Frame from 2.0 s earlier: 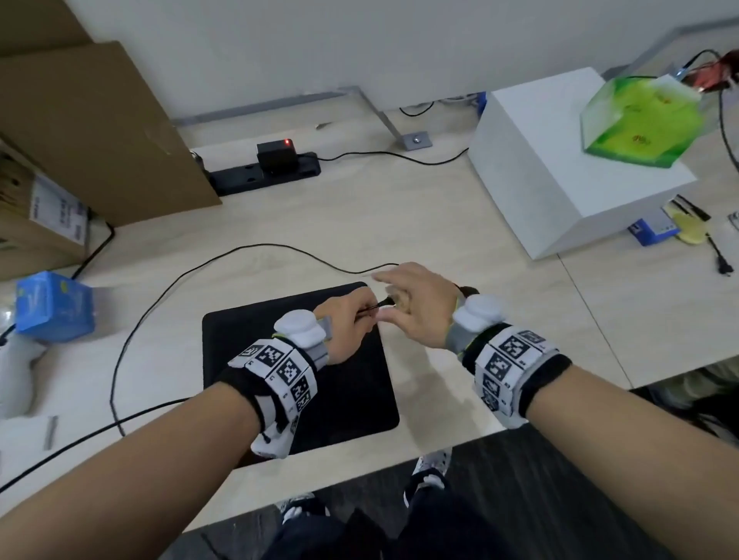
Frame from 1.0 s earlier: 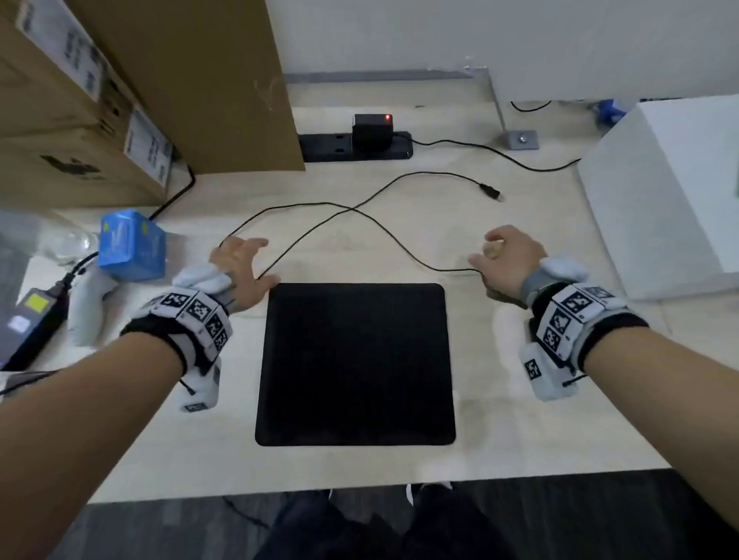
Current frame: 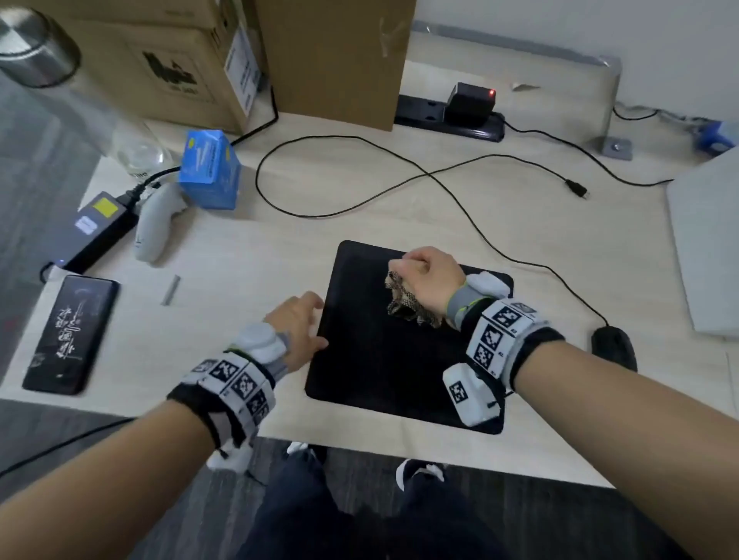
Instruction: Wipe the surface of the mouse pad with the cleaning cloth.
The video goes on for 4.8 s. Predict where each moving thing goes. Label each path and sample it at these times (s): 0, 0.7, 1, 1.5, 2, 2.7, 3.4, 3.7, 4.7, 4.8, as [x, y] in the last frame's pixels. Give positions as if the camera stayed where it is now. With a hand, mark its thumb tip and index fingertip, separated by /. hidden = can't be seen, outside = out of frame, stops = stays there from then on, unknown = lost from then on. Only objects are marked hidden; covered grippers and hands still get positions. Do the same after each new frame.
tan cleaning cloth: [406, 300] [335, 300] [345, 396] [348, 330] [352, 355] [351, 248] [384, 248] [369, 283] [407, 410] [418, 371]
left hand: [326, 341]/[318, 308] [322, 359]/[325, 316] [322, 355]/[326, 312] [322, 369]/[325, 319] [324, 362]/[327, 312] [331, 379]/[341, 303] [343, 368]/[349, 291] [346, 376]/[352, 294] [372, 373]/[384, 297] [371, 374]/[382, 297]
right hand: [395, 261]/[400, 264] [351, 308]/[327, 289] [352, 393]/[334, 389] [364, 354]/[354, 302] [361, 395]/[336, 376] [368, 261]/[357, 246] [397, 261]/[386, 245] [385, 303]/[367, 282] [422, 424]/[405, 410] [436, 381]/[419, 370]

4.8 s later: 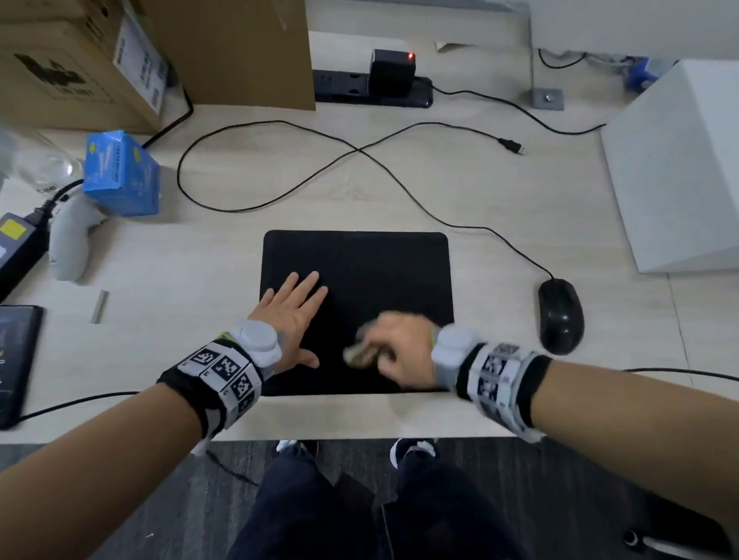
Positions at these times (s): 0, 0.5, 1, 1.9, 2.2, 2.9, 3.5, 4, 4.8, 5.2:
tan cleaning cloth: [361, 351] [362, 297] [389, 231] [393, 227] [380, 318] [392, 239] [412, 241] [404, 409] [323, 265] [318, 250]
left hand: [319, 361]/[322, 282] [341, 358]/[349, 277] [344, 355]/[344, 269] [368, 350]/[363, 271] [370, 346]/[365, 271] [381, 346]/[382, 264] [381, 348]/[382, 264] [381, 346]/[383, 266] [326, 346]/[316, 264] [325, 342]/[304, 264]
right hand: [378, 359]/[365, 350] [377, 309]/[365, 295] [389, 247]/[383, 223] [403, 240]/[395, 225] [399, 332]/[374, 321] [414, 257]/[398, 234] [430, 251]/[413, 232] [429, 428]/[407, 410] [331, 274]/[323, 261] [335, 258]/[322, 246]

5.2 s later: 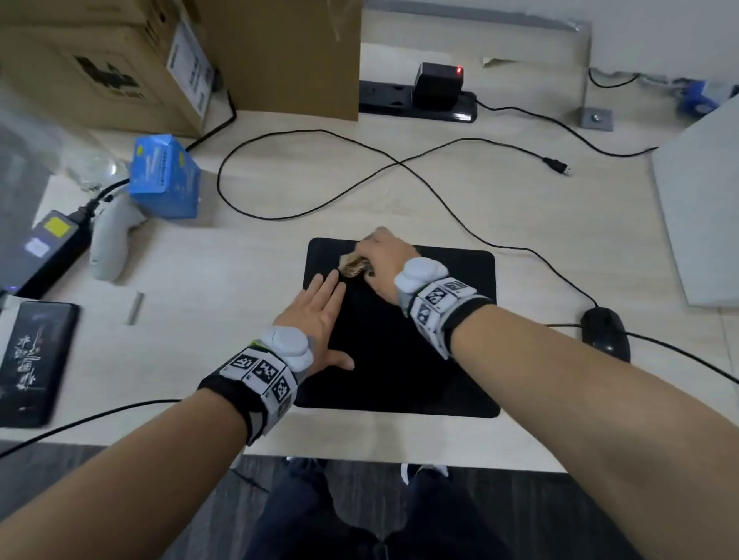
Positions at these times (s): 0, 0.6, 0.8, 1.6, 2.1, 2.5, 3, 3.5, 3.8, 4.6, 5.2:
black Lenovo mouse pad: [396, 327] [396, 327] [396, 327] [395, 334] [437, 338] [431, 254] [393, 324] stops
tan cleaning cloth: [354, 263] [317, 236] [296, 261] [431, 316] [423, 339] [533, 284] [511, 362] [399, 295] [343, 320] [303, 256] [335, 282]
left hand: [357, 359]/[341, 277] [330, 355]/[328, 283] [330, 355]/[329, 283] [332, 334]/[301, 300] [369, 293]/[387, 276] [330, 253]/[336, 266] [308, 312]/[300, 327] [299, 339]/[291, 321] [294, 364]/[294, 331] [294, 372]/[272, 365] [299, 374]/[301, 357]
right hand: [372, 273]/[359, 259] [332, 245]/[319, 227] [317, 260]/[302, 252] [427, 305]/[426, 312] [375, 283]/[401, 311] [489, 171]/[471, 210] [482, 319]/[499, 340] [382, 309]/[391, 279] [356, 334]/[352, 304] [318, 260]/[315, 243] [350, 292]/[347, 275]

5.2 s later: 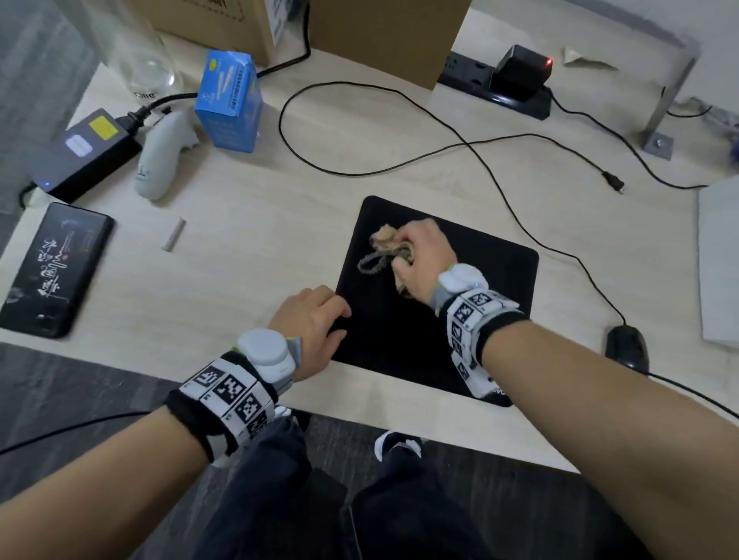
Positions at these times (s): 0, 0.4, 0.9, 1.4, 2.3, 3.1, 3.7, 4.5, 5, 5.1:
tan cleaning cloth: [386, 251] [372, 359] [418, 221] [422, 337] [448, 295] [478, 316] [466, 371] [491, 349] [521, 253] [517, 250]
left hand: [339, 335]/[342, 318] [344, 340]/[345, 324] [358, 331]/[360, 308] [379, 345]/[389, 314] [411, 360]/[421, 319] [427, 349]/[438, 300] [444, 339]/[458, 286] stops
right hand: [400, 263]/[398, 246] [387, 378]/[387, 357] [434, 229]/[432, 212] [437, 351]/[429, 324] [460, 305]/[458, 282] [490, 330]/[486, 307] [481, 394]/[480, 369] [513, 364]/[503, 344] [534, 259]/[533, 242] [535, 255]/[531, 239]

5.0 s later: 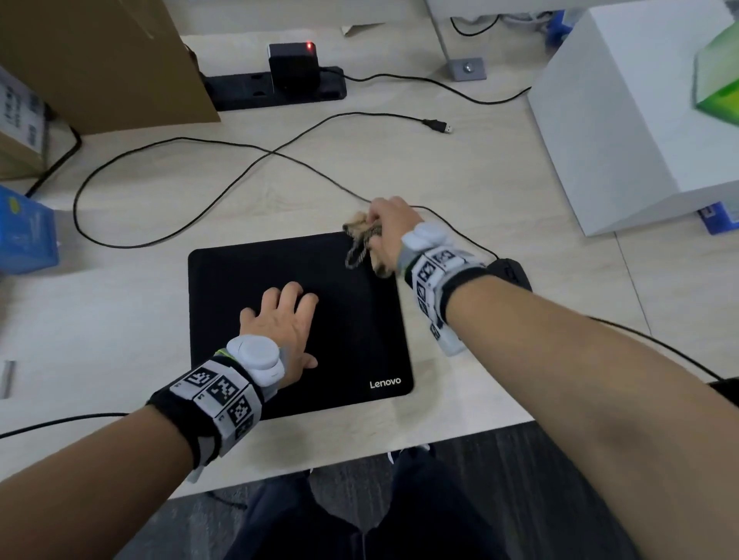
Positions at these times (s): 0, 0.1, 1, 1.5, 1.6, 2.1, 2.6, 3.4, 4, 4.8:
tan cleaning cloth: [364, 238] [360, 237] [333, 245] [314, 361] [300, 290] [272, 370] [245, 255] [203, 269] [213, 410] [387, 283]
left hand: [317, 357]/[313, 296] [317, 358]/[312, 295] [316, 356]/[313, 297] [270, 367]/[271, 315] [271, 367]/[271, 315] [221, 368]/[223, 334] [192, 379]/[197, 345] [175, 390]/[179, 353] [152, 376]/[156, 351] [211, 316]/[185, 308]
right hand: [377, 238]/[370, 223] [378, 234]/[368, 221] [345, 251]/[338, 233] [339, 362]/[318, 352] [316, 292]/[304, 276] [299, 379]/[281, 364] [255, 257]/[247, 241] [216, 271]/[208, 251] [232, 406]/[216, 390] [373, 298]/[401, 278]

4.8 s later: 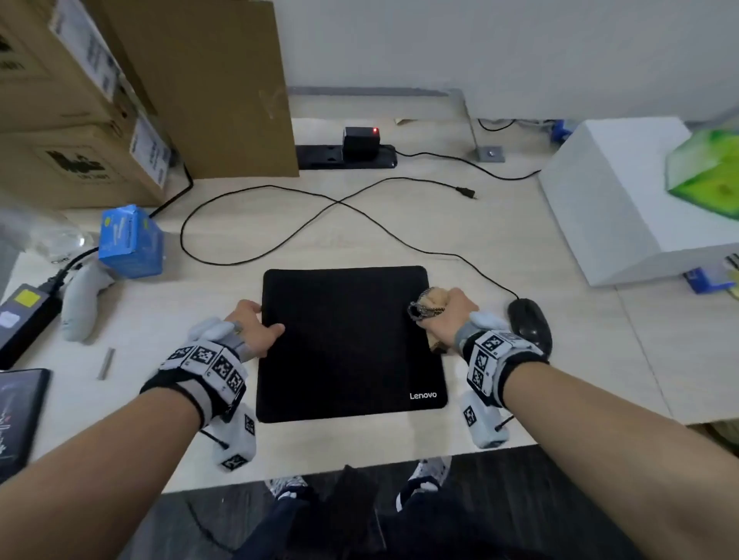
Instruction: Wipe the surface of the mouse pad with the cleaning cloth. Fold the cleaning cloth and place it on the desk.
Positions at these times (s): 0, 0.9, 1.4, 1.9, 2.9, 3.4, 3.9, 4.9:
black Lenovo mouse pad: [350, 342] [421, 347] [418, 345] [417, 345] [480, 325] [490, 328] [483, 331] [483, 331]
black computer mouse: [531, 327] [531, 327] [527, 298] [439, 345] [439, 345] [507, 313] hidden hidden
tan cleaning cloth: [430, 309] [529, 317] [528, 300] [485, 325] [558, 298] [512, 321] [497, 279] [350, 184]
left hand: [282, 324]/[258, 317] [345, 321]/[350, 323] [336, 338]/[338, 339] [338, 339]/[339, 340] [406, 328]/[400, 329] [415, 333]/[411, 332] [419, 294]/[409, 298] [315, 158]/[343, 153]
right hand: [418, 320]/[441, 307] [514, 326]/[544, 316] [511, 311]/[544, 299] [485, 334]/[496, 321] [568, 309]/[574, 293] [497, 334]/[523, 307] [498, 270]/[514, 267] [446, 133]/[406, 171]

